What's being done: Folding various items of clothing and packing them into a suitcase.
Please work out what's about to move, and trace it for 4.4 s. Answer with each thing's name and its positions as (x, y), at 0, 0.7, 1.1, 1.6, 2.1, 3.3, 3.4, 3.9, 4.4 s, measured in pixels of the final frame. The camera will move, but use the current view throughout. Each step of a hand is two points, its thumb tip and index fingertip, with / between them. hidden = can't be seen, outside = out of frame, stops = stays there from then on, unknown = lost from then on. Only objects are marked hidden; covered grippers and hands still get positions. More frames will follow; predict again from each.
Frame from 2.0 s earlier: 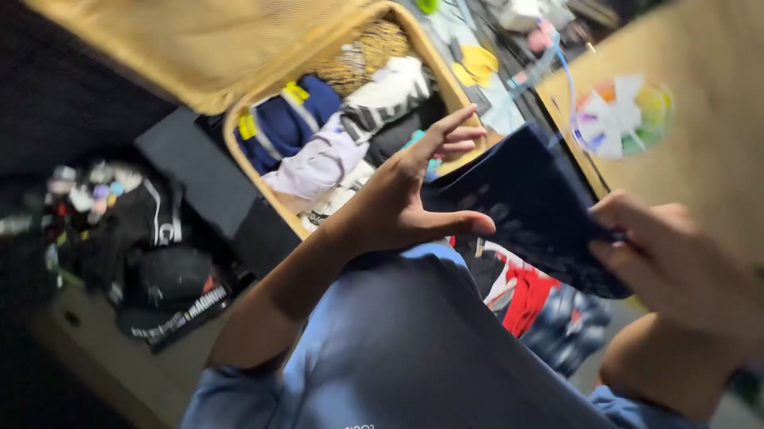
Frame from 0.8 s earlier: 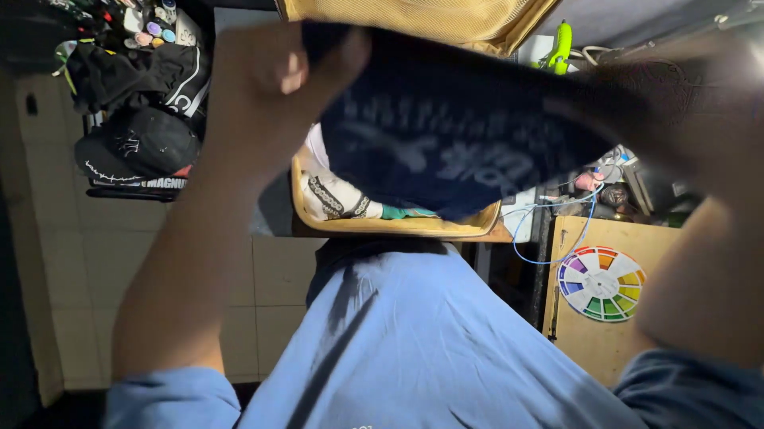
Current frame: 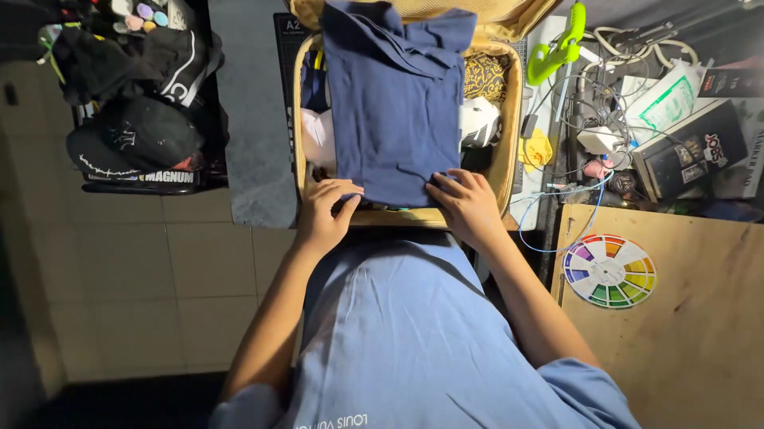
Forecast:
navy printed T-shirt: (396, 105) (396, 99) (396, 99) (394, 97) (396, 122) (395, 109) (394, 108) (398, 94) (393, 87)
left hand: (356, 197)/(358, 191) (342, 179)/(353, 171) (391, 203)/(391, 166) (381, 182)/(385, 175) (379, 183)/(382, 160) (364, 155)/(371, 146) (369, 155)/(374, 147) (391, 151)/(398, 133) (389, 150)/(394, 128)
right hand: (439, 203)/(429, 185) (429, 188)/(426, 177) (428, 188)/(431, 186) (433, 176)/(420, 170) (426, 180)/(433, 170) (410, 172)/(409, 143) (411, 168)/(413, 148) (415, 152)/(416, 139) (433, 89)/(436, 60)

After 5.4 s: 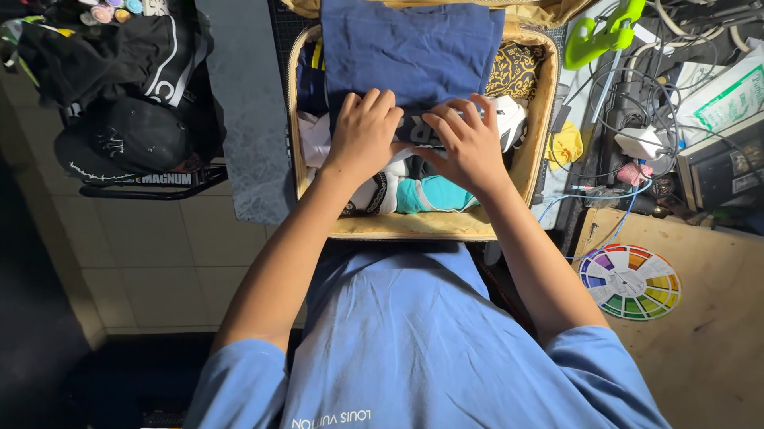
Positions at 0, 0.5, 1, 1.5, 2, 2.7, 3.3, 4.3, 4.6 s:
navy printed T-shirt: (409, 69) (409, 55) (455, 78) (445, 134) (397, 134) (361, 198) (401, 247) (456, 190) (442, 174)
left hand: (405, 139)/(394, 124) (403, 109)/(400, 100) (441, 120)/(414, 108) (416, 168)/(423, 168) (387, 191)/(397, 172) (341, 213)/(282, 156) (360, 239)/(374, 224) (455, 198)/(439, 177) (442, 182)/(419, 174)
right hand: (416, 151)/(428, 116) (423, 123)/(429, 88) (455, 138)/(465, 108) (415, 172)/(427, 146) (383, 215)/(417, 159) (391, 257)/(401, 200) (435, 271)/(426, 221) (485, 215)/(482, 180) (454, 206)/(469, 153)

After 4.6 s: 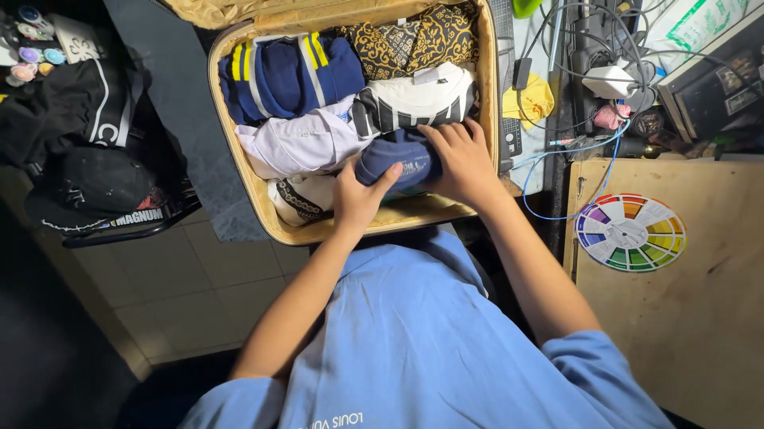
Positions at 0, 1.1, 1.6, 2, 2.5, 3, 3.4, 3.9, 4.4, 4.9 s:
navy printed T-shirt: (400, 160) (410, 151) (414, 144) (409, 147) (415, 149) (416, 140) (419, 139) (412, 142) (421, 144) (421, 144)
left hand: (398, 168)/(378, 164) (387, 161)/(380, 162) (414, 153)/(398, 146) (400, 154)/(367, 138) (402, 194)/(364, 160) (397, 168)/(416, 142) (390, 169)/(413, 143) (373, 158)/(387, 139) (375, 168)/(410, 68) (372, 159)/(402, 61)
right hand: (420, 190)/(422, 132) (467, 129)/(472, 135) (446, 133)/(472, 109) (435, 134)/(455, 124) (433, 177)/(446, 147) (440, 162)/(426, 127) (447, 162)/(428, 126) (445, 142)/(426, 110) (447, 153)/(421, 55) (446, 141)/(428, 44)

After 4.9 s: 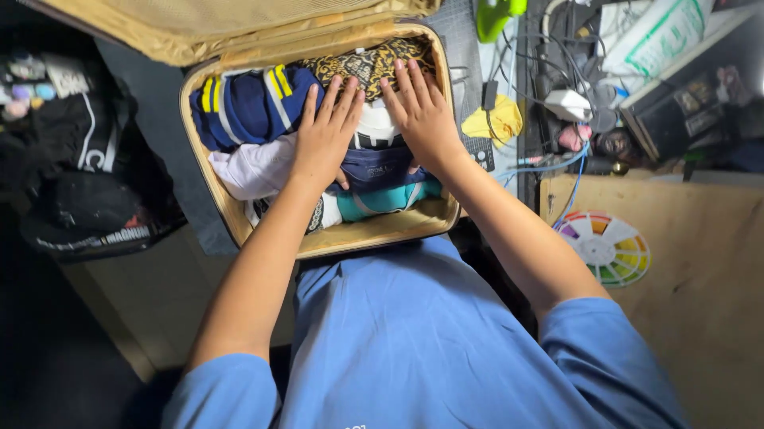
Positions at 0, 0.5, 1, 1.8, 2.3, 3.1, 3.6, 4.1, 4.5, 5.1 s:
blue plaid shirt: hidden (461, 391) (461, 391) (423, 358) outside outside (369, 324) (323, 206) (276, 193) (329, 162)
left hand: (341, 183)/(362, 94) (356, 204)/(359, 134) (407, 322)/(423, 328) (401, 385)/(407, 384) (402, 373)/(408, 373) outside outside (132, 230)/(156, 230) (208, 330)/(183, 315) (294, 276)/(296, 268)
right hand: (412, 166)/(386, 78) (405, 219)/(437, 170) (394, 342)/(417, 340) (376, 386)/(373, 375) outside outside outside/(456, 408) (508, 132)/(511, 77) (421, 263)/(406, 257) (387, 266)/(377, 250)

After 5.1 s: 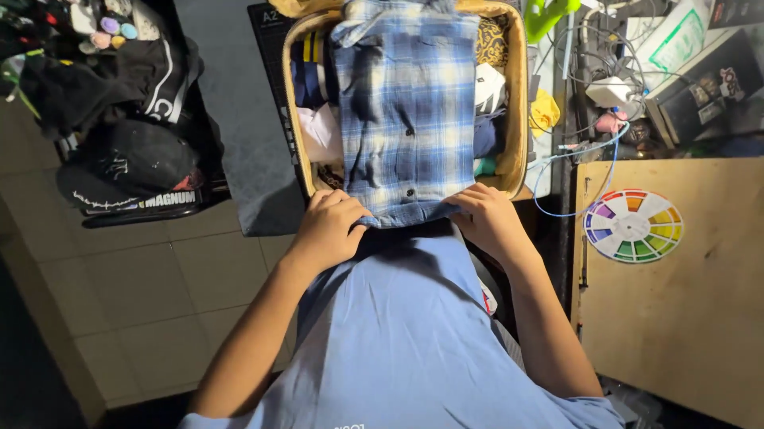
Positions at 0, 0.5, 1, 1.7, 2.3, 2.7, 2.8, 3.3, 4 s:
blue plaid shirt: (406, 113) (411, 121) (409, 130) (410, 129) (416, 120) (413, 116) (413, 114) (413, 119) (421, 111)
left hand: (364, 227)/(368, 216) (406, 216)/(402, 209) (398, 198)/(399, 193) (404, 205)/(400, 197) (424, 216)/(425, 171) (420, 201)/(415, 167) (421, 202)/(414, 162) (393, 186)/(398, 165) (410, 182)/(416, 135)
right hand: (455, 219)/(446, 202) (444, 216)/(443, 200) (432, 191)/(435, 190) (435, 186)/(438, 181) (439, 191)/(452, 184) (436, 202)/(441, 167) (433, 201)/(439, 170) (420, 186)/(429, 154) (433, 190)/(436, 137)

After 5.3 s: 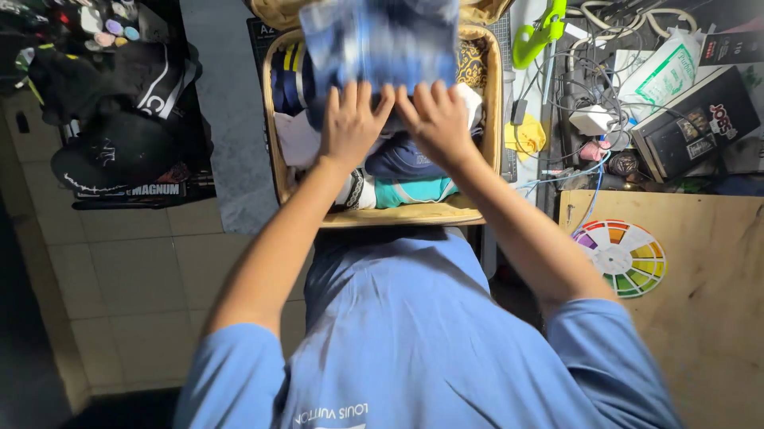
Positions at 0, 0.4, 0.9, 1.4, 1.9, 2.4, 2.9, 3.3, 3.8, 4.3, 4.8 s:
blue plaid shirt: (382, 57) (381, 58) (386, 45) (384, 40) (398, 28) (432, 31) (353, 136) (336, 150) (423, 186) stops
left hand: (374, 102)/(382, 86) (395, 138)/(378, 80) (398, 117)/(377, 81) (406, 108)/(389, 51) (402, 71)/(395, 7) (433, 95)/(398, 50) (359, 175)/(337, 137) (329, 199)/(257, 149) (397, 212)/(386, 169) (380, 203)/(382, 174) (382, 183)/(357, 177)
right hand: (412, 109)/(403, 83) (391, 135)/(396, 90) (397, 118)/(403, 69) (403, 93)/(402, 52) (429, 59)/(459, 27) (439, 78)/(434, 52) (355, 179)/(351, 112) (347, 191)/(349, 138) (403, 217)/(396, 175) (456, 193)/(466, 165) (470, 195)/(466, 175)

